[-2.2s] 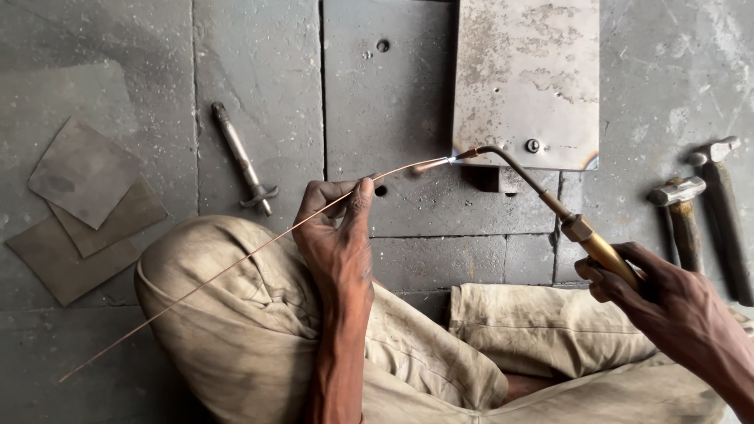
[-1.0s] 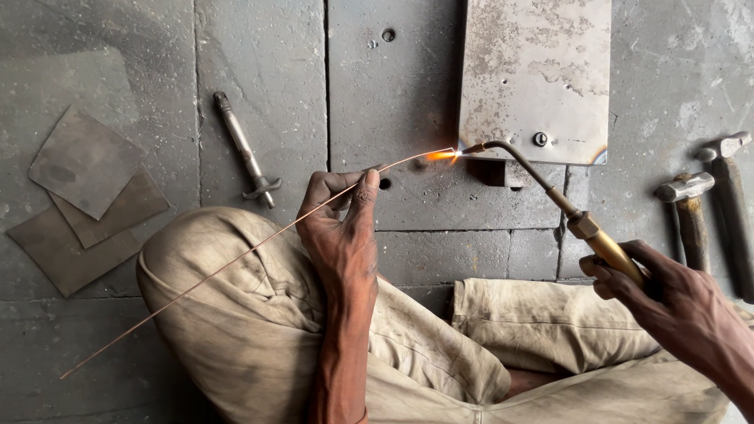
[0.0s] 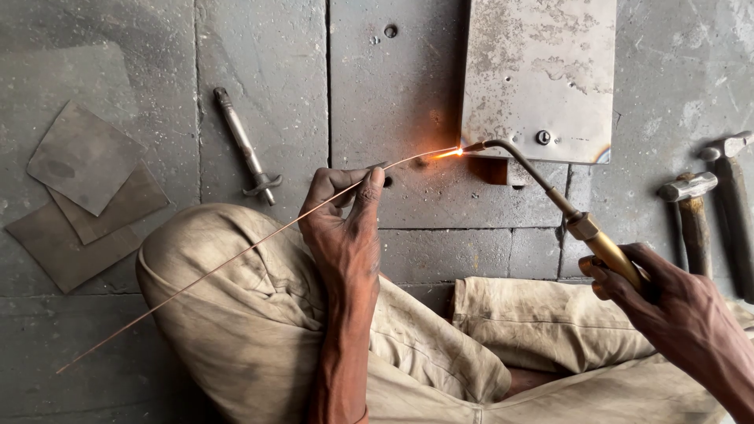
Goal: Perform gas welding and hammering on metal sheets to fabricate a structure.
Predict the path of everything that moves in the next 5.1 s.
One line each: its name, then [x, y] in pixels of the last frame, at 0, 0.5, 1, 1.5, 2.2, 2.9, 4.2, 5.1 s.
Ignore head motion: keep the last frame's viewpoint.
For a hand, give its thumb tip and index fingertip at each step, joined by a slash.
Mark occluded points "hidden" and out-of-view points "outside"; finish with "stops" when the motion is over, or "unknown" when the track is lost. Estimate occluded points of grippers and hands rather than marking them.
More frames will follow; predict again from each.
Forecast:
brass gas welding torch: [581, 225] [581, 226] [610, 228] [583, 231] [580, 229] [596, 228] [587, 224] [578, 222]
right hand: [601, 284]/[610, 270] [606, 283]/[613, 274] [606, 289]/[624, 281] [595, 296]/[633, 303] [594, 294]/[630, 301] [604, 290]/[627, 291] [593, 285]/[624, 291] [587, 284]/[616, 289]

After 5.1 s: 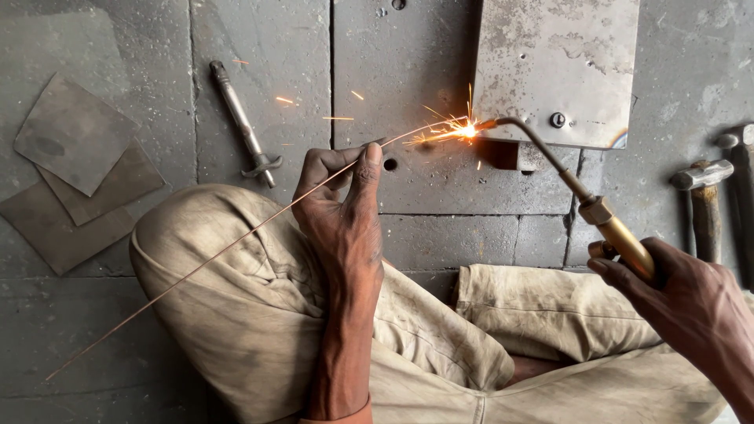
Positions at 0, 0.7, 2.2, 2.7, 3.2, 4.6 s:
brass gas welding torch: [595, 210] [599, 208] [577, 217] [681, 108] [663, 137] [559, 222]
thin copper filler rod: [264, 223] [262, 221] [341, 154] [344, 156] [377, 124] [365, 208]
left hand: [376, 149]/[369, 161] [375, 147]/[367, 160] [371, 128]/[359, 138] [376, 129]/[362, 138] [381, 128]/[358, 145] [406, 177]/[397, 169]
right hand: [600, 274]/[631, 279] [600, 272]/[632, 275] [591, 265]/[598, 250] [631, 256]/[631, 245] [617, 272]/[615, 263] [582, 263]/[576, 249]

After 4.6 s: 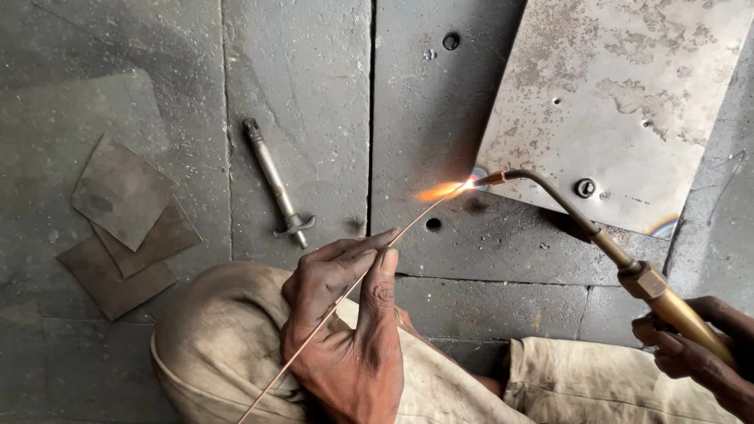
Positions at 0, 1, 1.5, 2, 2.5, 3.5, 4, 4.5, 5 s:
brass gas welding torch: [641, 278] [660, 285] [631, 279] [628, 279] [625, 281] [628, 276] [626, 278] [668, 297] [702, 312]
thin copper filler rod: [343, 298] [338, 284] [333, 291] [331, 294] [330, 295] [327, 294] [329, 295] [343, 287] [513, 318]
left hand: [395, 262]/[383, 254] [374, 254]/[363, 251] [378, 256]/[362, 251] [379, 257]/[365, 252] [377, 257]/[363, 253] [378, 253]/[363, 248] [378, 253]/[365, 248] [387, 252]/[371, 249] [562, 289]/[553, 283]
right hand: [669, 338]/[665, 315] [658, 341]/[659, 320] [652, 338]/[646, 315] stops

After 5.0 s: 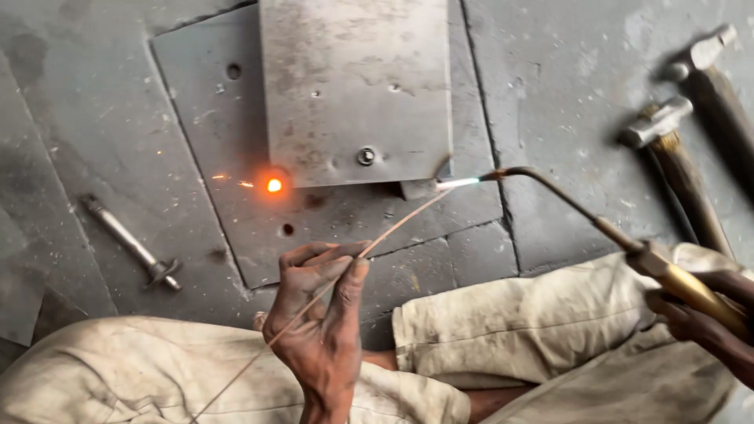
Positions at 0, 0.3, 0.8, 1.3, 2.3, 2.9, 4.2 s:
brass gas welding torch: [646, 258] [635, 271] [633, 273] [623, 274] stops
thin copper filler rod: [313, 300] [326, 294] [325, 293] [319, 298] [316, 303] [312, 304] [317, 282]
left hand: [363, 267]/[349, 263] [382, 261]/[370, 256] [379, 259]/[369, 257] [379, 262]/[368, 259] [379, 263]/[370, 260] [380, 263]/[368, 259] [349, 260]/[336, 263]
right hand: [705, 306]/[697, 286] [666, 326]/[656, 305] [660, 330]/[655, 309] [655, 329]/[646, 309] [654, 328]/[646, 307] [653, 329]/[646, 306] [633, 339]/[642, 321]

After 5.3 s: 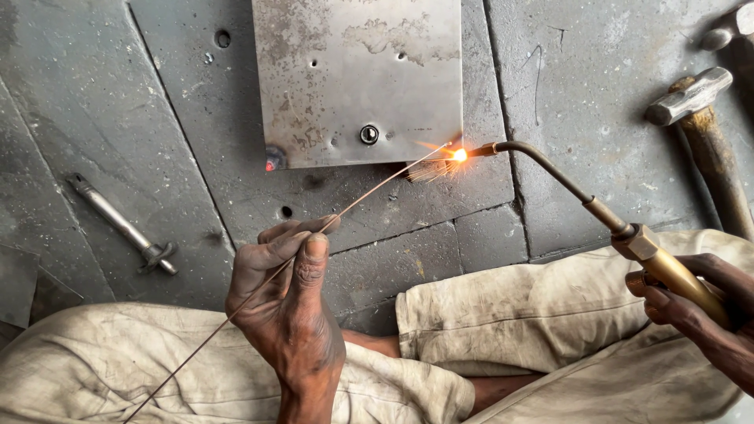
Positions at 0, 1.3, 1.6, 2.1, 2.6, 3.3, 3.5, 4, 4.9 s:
left hand: [321, 242]/[308, 242] [321, 241]/[307, 242] [321, 242]/[310, 243] [320, 241]/[307, 242] [321, 241]/[308, 242] [324, 241]/[311, 244] [323, 243]/[310, 243] [328, 241]/[315, 242] [343, 236]/[332, 234]
right hand: [647, 293]/[648, 274] [655, 293]/[655, 272] [657, 288]/[658, 266] [655, 290]/[657, 271] [653, 291]/[652, 270] [657, 298]/[653, 276] [663, 293]/[662, 269] [666, 292]/[663, 266] [661, 288]/[649, 272]

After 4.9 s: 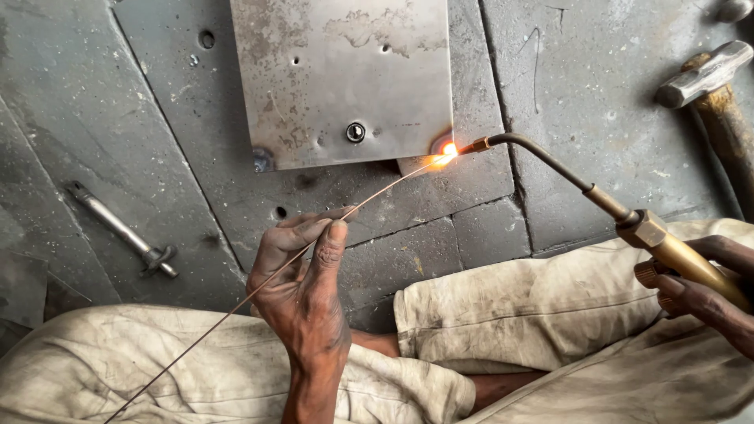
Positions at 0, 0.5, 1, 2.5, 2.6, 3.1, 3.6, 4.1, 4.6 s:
brass gas welding torch: [641, 228] [647, 233] hidden [661, 282] [659, 280] [742, 281] [649, 265] [646, 264] [639, 263]
thin copper filler rod: [275, 276] [276, 275] [265, 256] [313, 241] [315, 242] [308, 240] [321, 248] [320, 254] [318, 256]
left hand: [339, 229]/[327, 227] [341, 228]/[329, 227] [309, 223]/[297, 225] [281, 280]/[286, 281] [284, 282]/[290, 283] [313, 249]/[301, 249] [354, 233]/[342, 232] stops

